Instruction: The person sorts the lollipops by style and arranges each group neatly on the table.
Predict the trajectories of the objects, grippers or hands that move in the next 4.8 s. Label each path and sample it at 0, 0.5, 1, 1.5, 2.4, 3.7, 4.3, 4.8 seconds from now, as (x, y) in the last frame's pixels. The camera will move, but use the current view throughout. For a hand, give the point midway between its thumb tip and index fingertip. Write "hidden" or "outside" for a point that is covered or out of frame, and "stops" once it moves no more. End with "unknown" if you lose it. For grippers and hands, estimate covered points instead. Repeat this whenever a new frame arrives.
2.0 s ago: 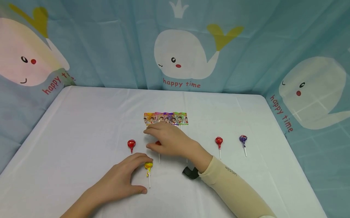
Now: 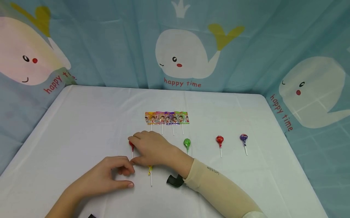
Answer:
red round lollipop: (132, 146) (139, 139) (154, 138) (164, 153) (161, 167) stops
left hand: (128, 183) (141, 176) (149, 175) stops
right hand: (127, 153) (133, 145) (148, 144) (158, 160) (156, 175) (153, 176) (159, 151) (157, 148)

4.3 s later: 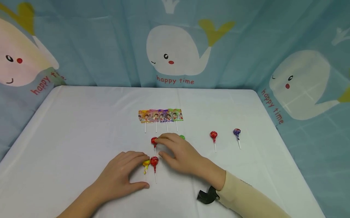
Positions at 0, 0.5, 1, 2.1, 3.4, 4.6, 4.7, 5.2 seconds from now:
red round lollipop: (154, 144) (155, 144) (154, 143) (158, 142) (161, 141) (162, 147) (161, 148) (162, 153)
right hand: (153, 149) (151, 146) (149, 151) (152, 149) (155, 146) (156, 155) (156, 156) (156, 162)

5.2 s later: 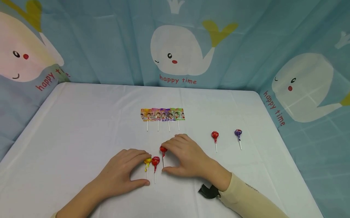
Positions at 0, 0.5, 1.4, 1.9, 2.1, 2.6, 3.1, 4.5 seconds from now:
red round lollipop: (164, 151) (165, 157) (164, 162) (164, 161) (164, 159) (163, 157) stops
left hand: (146, 171) (146, 171) (147, 171) (148, 170) (148, 168) (148, 166) (148, 164) (139, 166)
right hand: (158, 160) (160, 166) (158, 171) (158, 169) (158, 167) (158, 164) (166, 154) (181, 148)

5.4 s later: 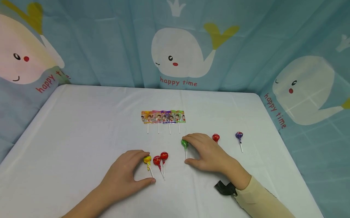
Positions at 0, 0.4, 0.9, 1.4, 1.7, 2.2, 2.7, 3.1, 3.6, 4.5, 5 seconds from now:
green round lollipop: (185, 145) (185, 145) (185, 146) (185, 146) (184, 146) (180, 149) (176, 156) (174, 158) stops

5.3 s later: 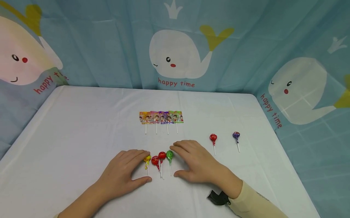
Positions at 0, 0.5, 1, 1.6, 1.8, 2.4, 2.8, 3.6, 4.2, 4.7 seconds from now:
right hand: (168, 162) (173, 159) (180, 157) (190, 152) (193, 151) (204, 147) (210, 145) stops

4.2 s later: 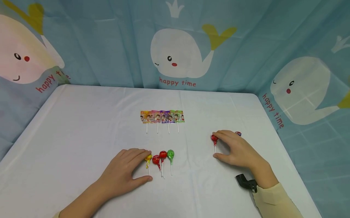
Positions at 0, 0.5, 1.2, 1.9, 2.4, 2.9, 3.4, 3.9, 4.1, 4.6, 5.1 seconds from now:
red round lollipop: (214, 140) (213, 140) (208, 141) (201, 143) (196, 144) (192, 146) (187, 149) (183, 152) (182, 153) (179, 156) (178, 157)
right hand: (211, 146) (209, 146) (204, 147) (197, 149) (192, 151) (188, 153) (183, 156) (179, 160) (178, 162) (175, 163) (173, 164)

